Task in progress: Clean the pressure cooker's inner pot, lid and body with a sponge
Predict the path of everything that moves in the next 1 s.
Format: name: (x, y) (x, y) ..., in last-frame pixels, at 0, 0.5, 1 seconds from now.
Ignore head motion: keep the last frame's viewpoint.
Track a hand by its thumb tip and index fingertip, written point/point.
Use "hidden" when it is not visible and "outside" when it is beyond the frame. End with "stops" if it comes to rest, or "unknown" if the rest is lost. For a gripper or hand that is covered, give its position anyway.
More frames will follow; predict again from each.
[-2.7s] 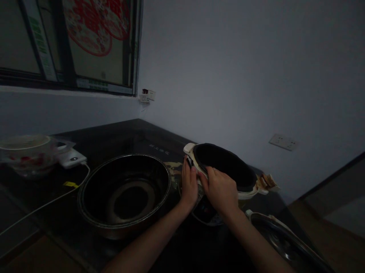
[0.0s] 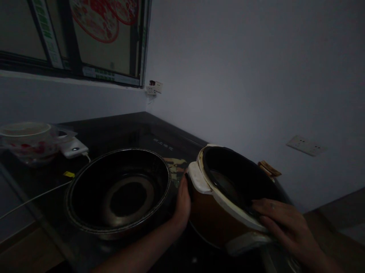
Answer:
yellow and white pressure cooker body: (237, 201) (235, 201) (226, 193)
black and white sponge: (189, 184) (186, 191) (184, 196)
left hand: (185, 178)/(189, 172) (193, 171)/(195, 160) (179, 187)/(181, 178)
right hand: (262, 215)/(252, 210) (224, 201)/(228, 198) (233, 202)/(232, 197)

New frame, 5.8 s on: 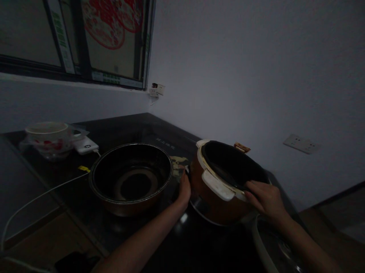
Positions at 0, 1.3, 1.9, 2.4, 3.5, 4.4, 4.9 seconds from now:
yellow and white pressure cooker body: (228, 182) (220, 178) stops
black and white sponge: (188, 174) (190, 186) (189, 174) hidden (194, 196) (230, 196) (245, 204)
left hand: (186, 173)/(190, 167) (187, 185)/(183, 173) (186, 170)/(185, 159) unknown
right hand: (245, 190)/(247, 195) (216, 172)/(222, 178) (227, 186)/(224, 175) (231, 186)/(238, 187) (252, 196)/(236, 185) (269, 247)/(259, 224) (255, 205)/(253, 195)

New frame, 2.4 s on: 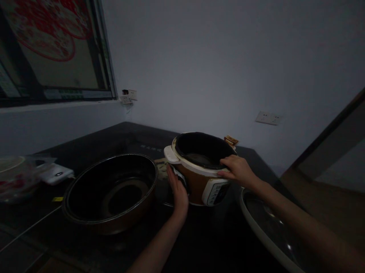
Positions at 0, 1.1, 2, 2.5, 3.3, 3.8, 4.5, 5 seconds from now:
yellow and white pressure cooker body: (202, 168) (200, 168) (200, 168) (200, 168) (196, 169) (196, 166) (195, 169) (195, 171)
black and white sponge: hidden (183, 189) (214, 180) (228, 182) (228, 189) (228, 172) (221, 183) (222, 193)
right hand: (213, 170)/(221, 170) (224, 174)/(213, 168) (250, 211)/(241, 196) (233, 181)/(234, 173) (229, 191)/(231, 183) (234, 173)/(231, 167) (233, 176)/(234, 168) (225, 195)/(226, 187)

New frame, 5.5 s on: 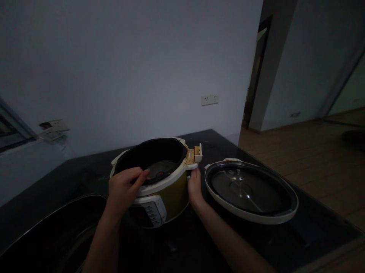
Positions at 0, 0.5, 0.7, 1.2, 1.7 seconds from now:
black and white sponge: (188, 182) (184, 180) (182, 184) (185, 196) hidden
left hand: (147, 171)/(144, 184) (167, 172)/(164, 177) (165, 170)/(161, 179) (145, 170)/(147, 178) (139, 177)/(141, 184)
right hand: (194, 165)/(191, 158) (182, 184)/(189, 171) (188, 171)/(189, 163) (191, 183)/(194, 172) (195, 174)/(195, 161)

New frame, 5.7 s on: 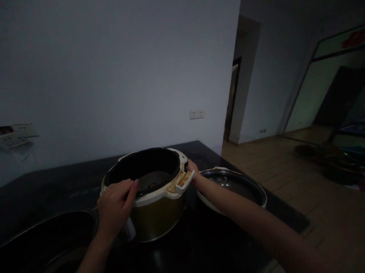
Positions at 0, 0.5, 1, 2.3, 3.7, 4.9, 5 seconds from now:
black and white sponge: hidden hidden hidden (185, 178) hidden (184, 200) (181, 205)
left hand: (137, 183)/(137, 190) (131, 191)/(134, 193) (129, 193)/(132, 196) (131, 189)/(133, 196) (134, 185)/(136, 195) (135, 182)/(135, 195) (136, 182)/(135, 194)

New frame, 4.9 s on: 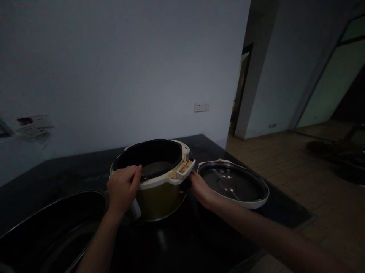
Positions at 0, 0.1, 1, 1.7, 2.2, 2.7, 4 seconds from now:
yellow and white pressure cooker body: (150, 179) (150, 179) (155, 175) (157, 170) stops
black and white sponge: (186, 187) (182, 191) (180, 180) (186, 167) (185, 170) (184, 173) (181, 222)
left hand: (140, 168)/(140, 179) (140, 167)/(140, 179) (155, 161)/(154, 173) (175, 158)/(172, 161) (176, 161)/(172, 159) (177, 159)/(174, 157) (170, 230)/(167, 209)
right hand: (184, 173)/(180, 165) (182, 184)/(183, 173) (173, 182)/(185, 170) (181, 172)/(189, 165) unknown

